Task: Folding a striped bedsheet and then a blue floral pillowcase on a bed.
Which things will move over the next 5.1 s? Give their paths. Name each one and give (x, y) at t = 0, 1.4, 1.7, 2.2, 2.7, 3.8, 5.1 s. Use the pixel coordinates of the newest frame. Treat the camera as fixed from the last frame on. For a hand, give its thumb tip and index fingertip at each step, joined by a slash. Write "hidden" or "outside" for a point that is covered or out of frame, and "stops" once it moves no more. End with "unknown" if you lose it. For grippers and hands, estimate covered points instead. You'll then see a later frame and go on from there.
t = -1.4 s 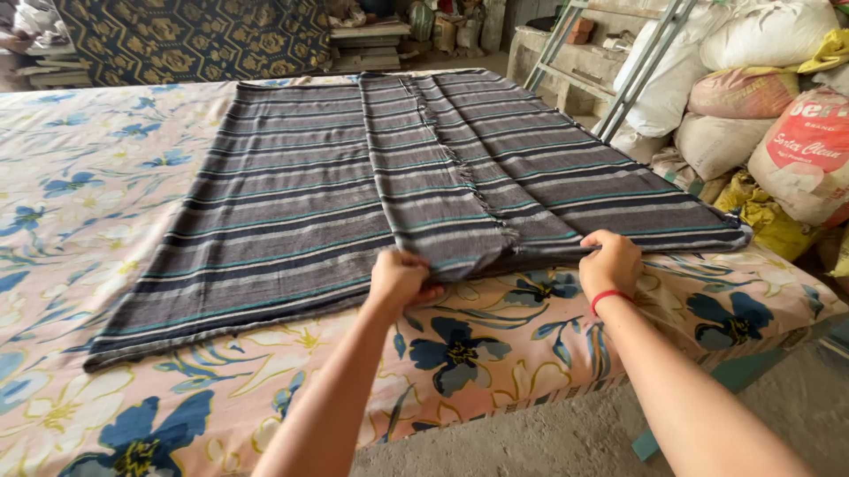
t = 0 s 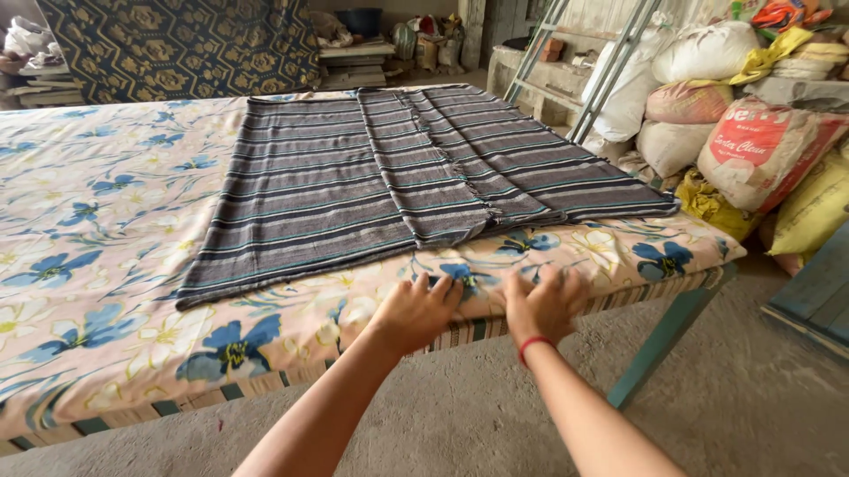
pink floral bedsheet: (159, 232) (160, 225) (169, 225) (180, 225) (185, 227) (209, 219) (99, 249)
left hand: (447, 321)/(451, 280) (439, 300)/(461, 253) (448, 287)/(463, 255) (461, 294)/(472, 269) (506, 334)/(484, 275) (553, 337)/(553, 265) (444, 379)/(447, 305)
right hand: (508, 273)/(539, 263) (504, 257)/(513, 257) (541, 266)/(553, 264) (647, 225)/(614, 213) (637, 239)/(619, 234) (688, 230)/(704, 245) (478, 301)/(498, 279)

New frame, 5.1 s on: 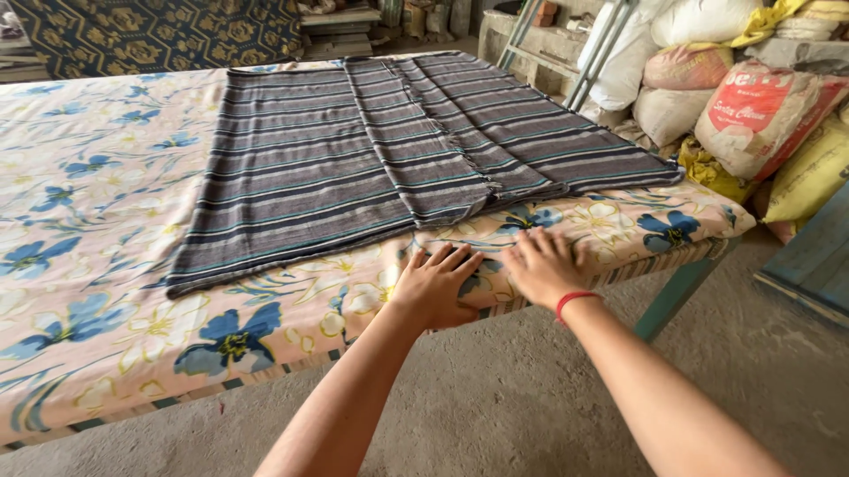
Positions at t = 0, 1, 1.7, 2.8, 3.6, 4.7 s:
pink floral bedsheet: (146, 212) (146, 212) (146, 212) (114, 218) (167, 224) (379, 161)
left hand: (483, 319)/(480, 252) (366, 324)/(366, 274) (360, 298)/(368, 264) (359, 348)/(363, 268) (407, 336)/(386, 253) (609, 240)/(580, 190)
right hand: (509, 246)/(523, 228) (439, 303)/(420, 255) (428, 295)/(420, 251) (450, 290)/(422, 256) (439, 334)/(430, 250) (639, 173)/(638, 162)

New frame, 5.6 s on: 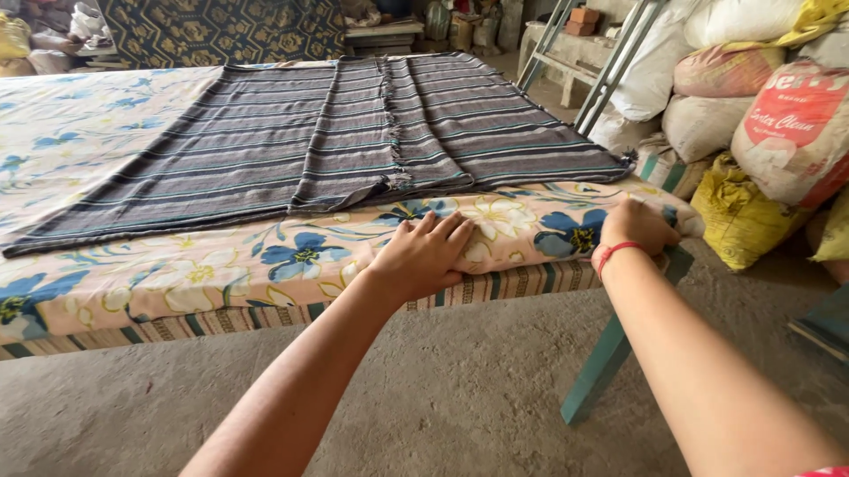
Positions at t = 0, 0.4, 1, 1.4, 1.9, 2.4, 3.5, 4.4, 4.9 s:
pink floral bedsheet: (100, 152) (60, 146) stops
left hand: (459, 281)/(468, 220) (460, 259)/(452, 226) (461, 258)/(444, 228) (464, 295)/(454, 226) (459, 247)/(439, 215) (324, 212)/(307, 184) (323, 223)/(317, 193) (315, 219)/(308, 193) (304, 215)/(299, 192)
right hand: (631, 198)/(683, 231) (560, 210)/(565, 210) (525, 218)/(526, 221) (533, 206)/(549, 189) (519, 202)/(531, 229) (376, 199)/(381, 180) (346, 213)/(354, 192) (349, 225)/(362, 199) (345, 226)/(359, 199)

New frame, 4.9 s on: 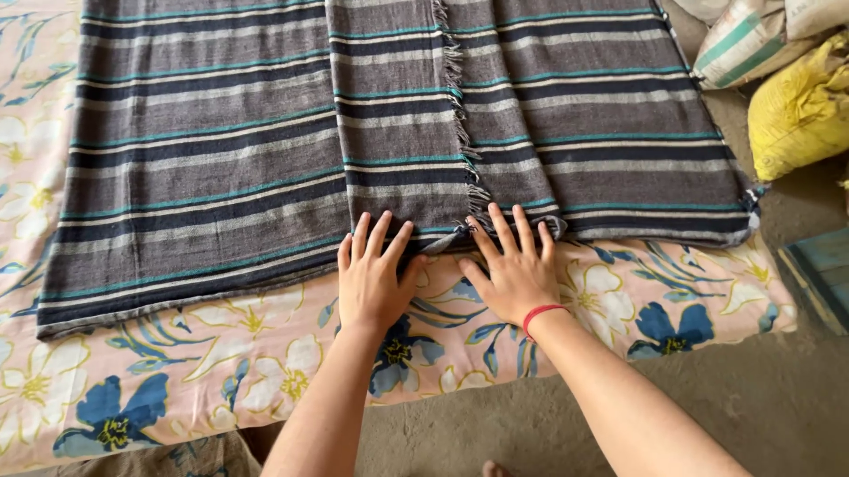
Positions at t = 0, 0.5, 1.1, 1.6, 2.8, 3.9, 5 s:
grey striped bedsheet: (385, 133) (385, 133) (423, 120) (423, 120) (413, 107) (413, 108) (452, 104)
left hand: (425, 261)/(409, 223) (430, 240)/(389, 214) (424, 241)/(417, 214) (428, 246)/(422, 226) (449, 267)/(454, 244) (124, 303)/(99, 305) (130, 319)/(127, 331)
right hand: (466, 265)/(473, 220) (521, 243)/(519, 219) (578, 208)/(599, 186) (592, 222)/(603, 218) (594, 237)/(579, 221) (267, 319)/(260, 291) (302, 323)/(284, 313)

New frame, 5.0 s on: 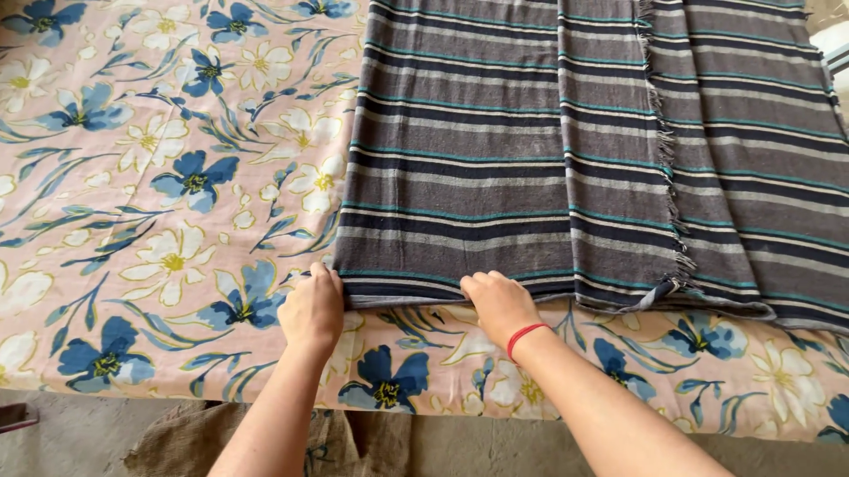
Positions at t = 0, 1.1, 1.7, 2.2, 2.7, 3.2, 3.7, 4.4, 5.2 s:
grey striped bedsheet: (590, 152) (504, 175) stops
left hand: (336, 271)/(323, 280) (223, 292)/(207, 246) (212, 268)/(195, 227) (203, 253)/(190, 218) (174, 249)/(163, 211) (55, 278)/(51, 235) (33, 285)/(33, 241) (46, 268)/(44, 218) (33, 253)/(31, 206)
right hand: (483, 309)/(472, 296) (320, 247)/(342, 211) (313, 236)/(334, 199) (279, 248)/(285, 201) (200, 267)/(214, 219) (67, 301)/(81, 250) (52, 306)/(66, 257) (72, 280)/(84, 232) (43, 286)/(53, 230)

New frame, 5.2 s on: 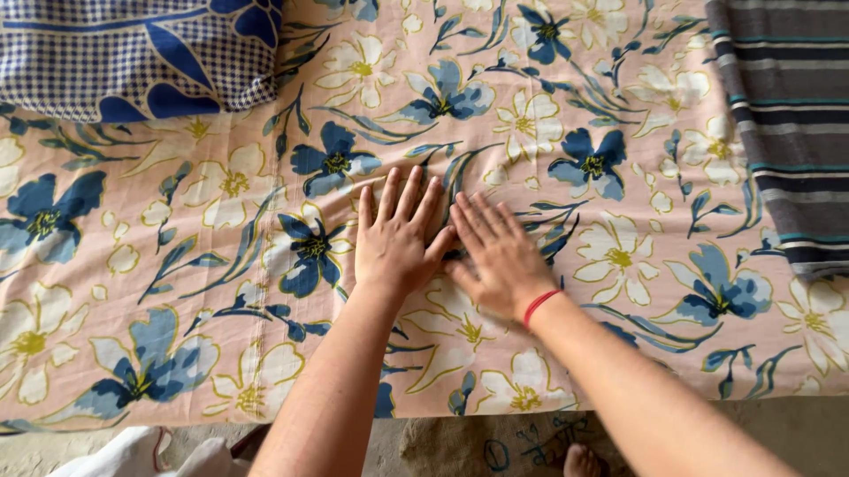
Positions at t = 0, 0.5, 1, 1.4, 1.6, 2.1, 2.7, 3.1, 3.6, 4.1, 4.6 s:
blue floral checked pillow: (139, 56) (139, 56) (139, 56) (139, 56) (139, 56) (139, 56) (139, 56) (139, 56) outside outside outside
left hand: (453, 230)/(436, 178) (455, 224)/(437, 173) (469, 222)/(445, 174) (476, 221)/(450, 176) (479, 219)/(454, 174) (457, 217)/(437, 170) (175, 86)/(183, 103) (98, 15)/(147, 56) (148, 22)/(156, 37) outside/(109, 18) (82, 69)/(104, 87)
right hand: (454, 265)/(459, 203) (456, 252)/(455, 197) (476, 246)/(473, 196) (544, 241)/(534, 199) (609, 210)/(623, 164) (480, 266)/(479, 208) (334, 102)/(343, 110) (271, 18)/(285, 45) outside/(285, 2) (320, 49)/(328, 58) (318, 62)/(325, 59)

